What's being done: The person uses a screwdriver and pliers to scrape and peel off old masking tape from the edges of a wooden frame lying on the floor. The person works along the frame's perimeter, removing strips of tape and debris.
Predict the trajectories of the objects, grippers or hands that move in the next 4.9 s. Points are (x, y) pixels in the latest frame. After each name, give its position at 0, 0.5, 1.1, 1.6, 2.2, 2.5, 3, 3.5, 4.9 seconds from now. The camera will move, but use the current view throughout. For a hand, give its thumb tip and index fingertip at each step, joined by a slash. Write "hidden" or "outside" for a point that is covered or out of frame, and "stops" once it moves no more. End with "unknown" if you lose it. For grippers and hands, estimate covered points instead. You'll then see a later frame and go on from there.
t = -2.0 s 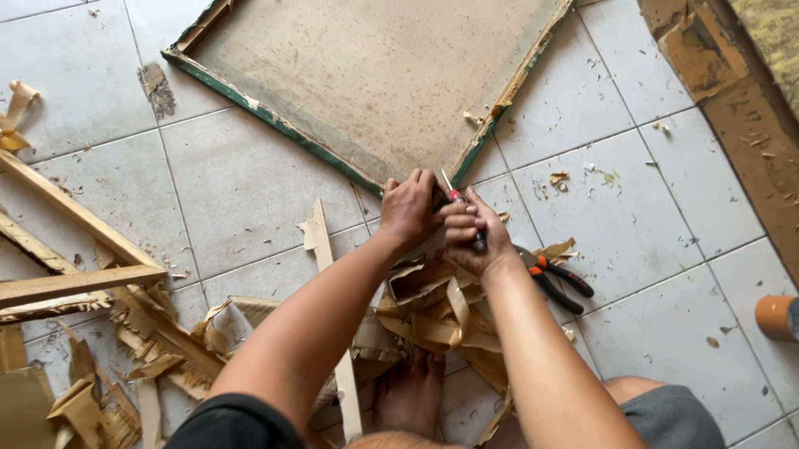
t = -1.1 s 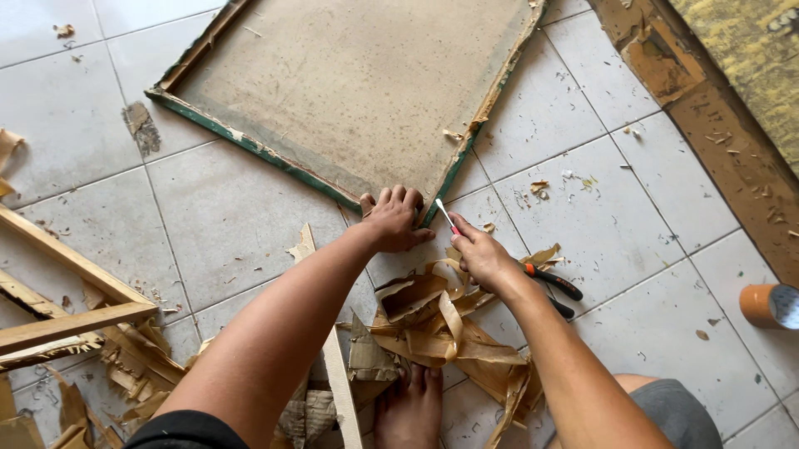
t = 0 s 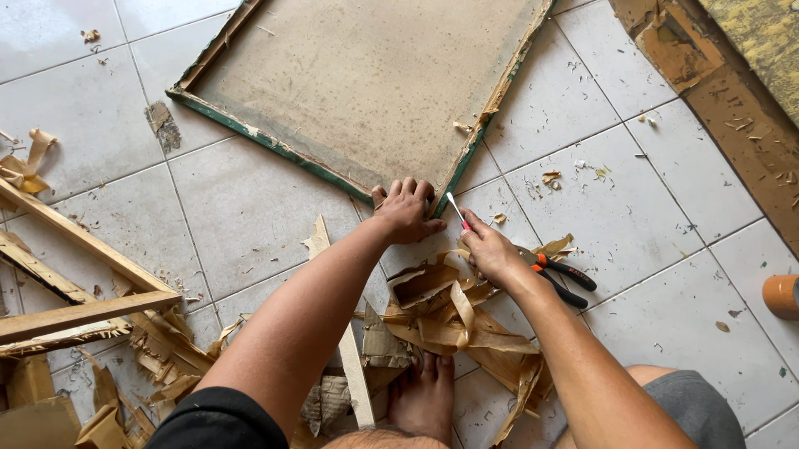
red and dark handled screwdriver: (468, 229) (477, 237) (468, 225) (455, 222) (452, 246) (450, 243) (485, 232) (475, 213) (473, 227)
green-edged wooden canvas frame: (372, 65) (372, 67) (366, 66) (365, 67) (363, 69) (364, 66) (370, 62) (364, 55) (356, 58)
right hand: (466, 235)/(461, 216) (472, 243)/(470, 220) (468, 222)/(465, 210) (454, 229)/(445, 223) (450, 225)/(451, 213) (449, 220)/(451, 211) (482, 217)/(481, 205) (472, 215)/(464, 203) (460, 206)/(459, 223)

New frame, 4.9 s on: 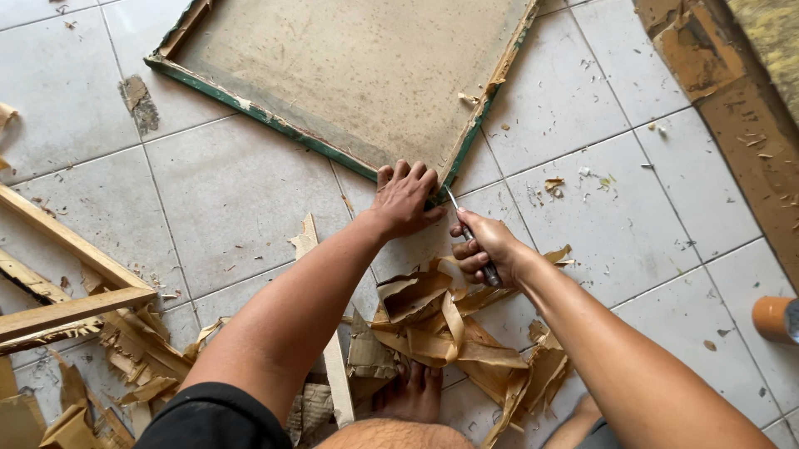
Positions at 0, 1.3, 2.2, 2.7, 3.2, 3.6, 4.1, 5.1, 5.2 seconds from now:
red and dark handled screwdriver: (471, 238) (476, 239) (476, 248) (539, 211) (539, 219) stops
orange and black pliers: (554, 298) (554, 298) (554, 298) (554, 298) (566, 301) (564, 285) (496, 248) (490, 262) (497, 253)
left hand: (443, 214)/(428, 193) (438, 208)/(431, 184) (438, 200)/(428, 175) (436, 208)/(432, 203) (444, 207)/(435, 205) (435, 220)/(428, 201) (429, 223)/(425, 205) (426, 227)/(420, 208) (425, 228)/(420, 209)
right hand: (458, 211)/(455, 231) (470, 235)/(465, 221) (468, 211)/(479, 234) (532, 223)/(545, 193) (546, 288)/(556, 283) (540, 272)/(546, 278) (488, 237)/(496, 231) (456, 222)/(460, 243) (472, 233)/(484, 237)

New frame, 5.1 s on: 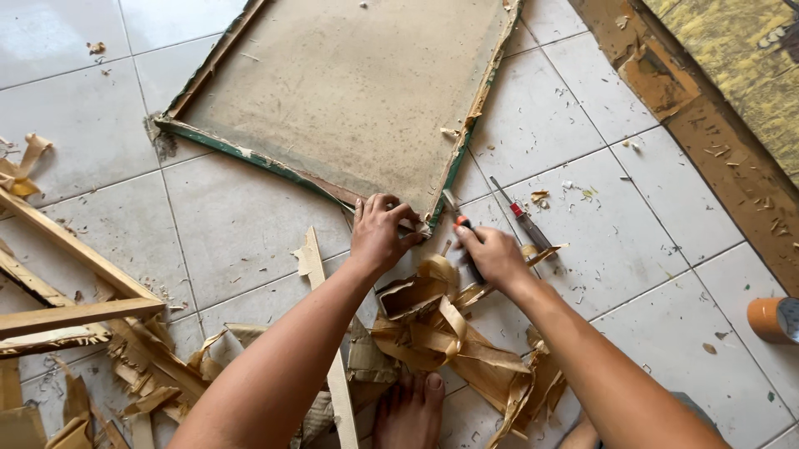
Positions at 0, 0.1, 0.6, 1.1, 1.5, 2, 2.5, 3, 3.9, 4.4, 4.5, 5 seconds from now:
orange and black pliers: (466, 231) (473, 228) (457, 237) (447, 243) (465, 228) (445, 233) (463, 224) (447, 235) (463, 227) (460, 233) (464, 221) (463, 197)
left hand: (420, 239)/(414, 222) (420, 240)/(414, 223) (417, 243)/(411, 226) (415, 243)/(410, 226) (415, 244)/(409, 225) (414, 244)/(409, 226) (415, 244)/(410, 226) (415, 244)/(410, 225) (415, 244)/(410, 225) (417, 244)/(409, 226) (418, 240)/(407, 229) (421, 245)/(401, 234)
right hand: (446, 229)/(452, 252) (463, 242)/(476, 247) (466, 254)/(478, 250) (469, 218)/(469, 258) (464, 249)/(478, 240) (453, 222)/(465, 252) (469, 250)/(478, 240) (455, 222)/(470, 246) (463, 247)/(477, 250) (468, 214)/(479, 249) (476, 201)/(481, 240) (469, 214)/(475, 211)

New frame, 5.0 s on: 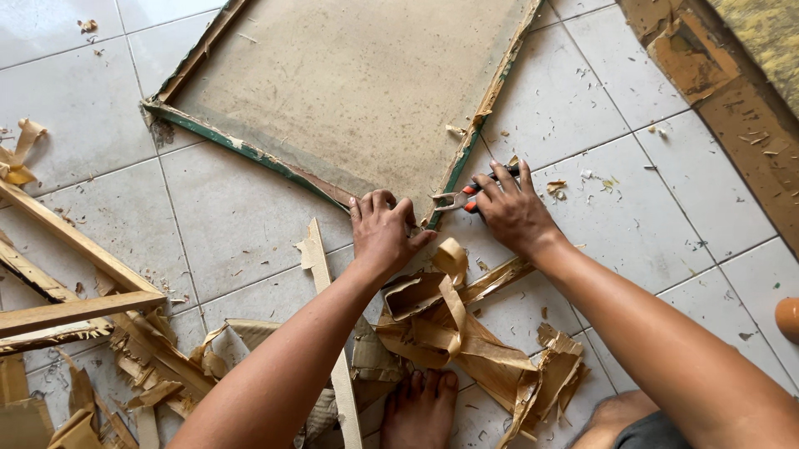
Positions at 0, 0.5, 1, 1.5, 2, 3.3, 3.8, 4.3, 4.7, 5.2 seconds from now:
orange and black pliers: (477, 195) (476, 206) (472, 197) (467, 195) (466, 208) (472, 203) (472, 194) (468, 199) (481, 192) (484, 180)
left hand: (429, 237)/(408, 226) (430, 237)/(407, 224) (430, 239)/(407, 225) (430, 238)/(407, 224) (430, 237)/(407, 224) (430, 239)/(426, 202) (430, 238)/(427, 201) (429, 238)/(427, 201) (429, 240)/(421, 221) (433, 229)/(438, 194)
right hand: (480, 205)/(486, 202) (467, 220)/(489, 220) (465, 211)/(482, 203) (472, 207)/(477, 201) (463, 223)/(477, 217) (463, 217)/(479, 214) (481, 203)/(484, 199) (469, 211)/(480, 207) (466, 186)/(474, 199) (486, 187)/(496, 189)

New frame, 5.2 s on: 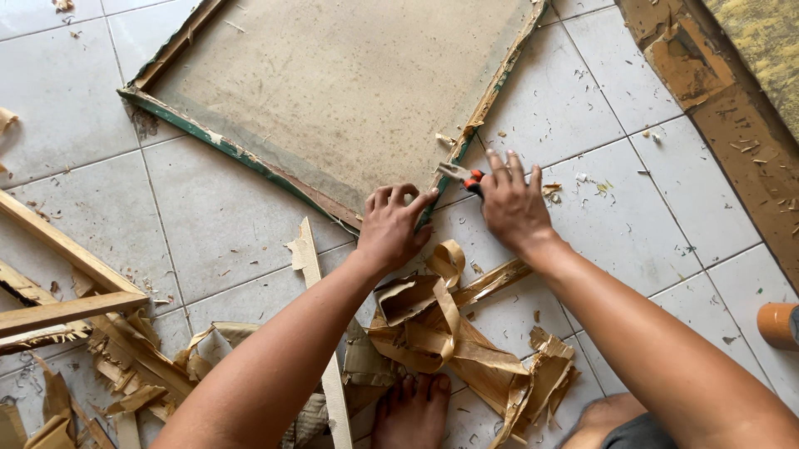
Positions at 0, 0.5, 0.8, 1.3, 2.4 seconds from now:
orange and black pliers: (479, 182) (473, 184) (463, 182) (473, 166) (441, 140)
green-edged wooden canvas frame: (343, 75) (342, 76) (341, 76) (344, 69) (332, 21)
left hand: (427, 231)/(432, 196) (428, 231)/(433, 197) (427, 230)/(434, 196) (424, 223)/(433, 190) (415, 179)/(407, 160)
right hand: (481, 189)/(491, 191) (476, 194)/(480, 192) (454, 191)/(472, 186) (469, 179)/(479, 170) (457, 149)/(446, 144)

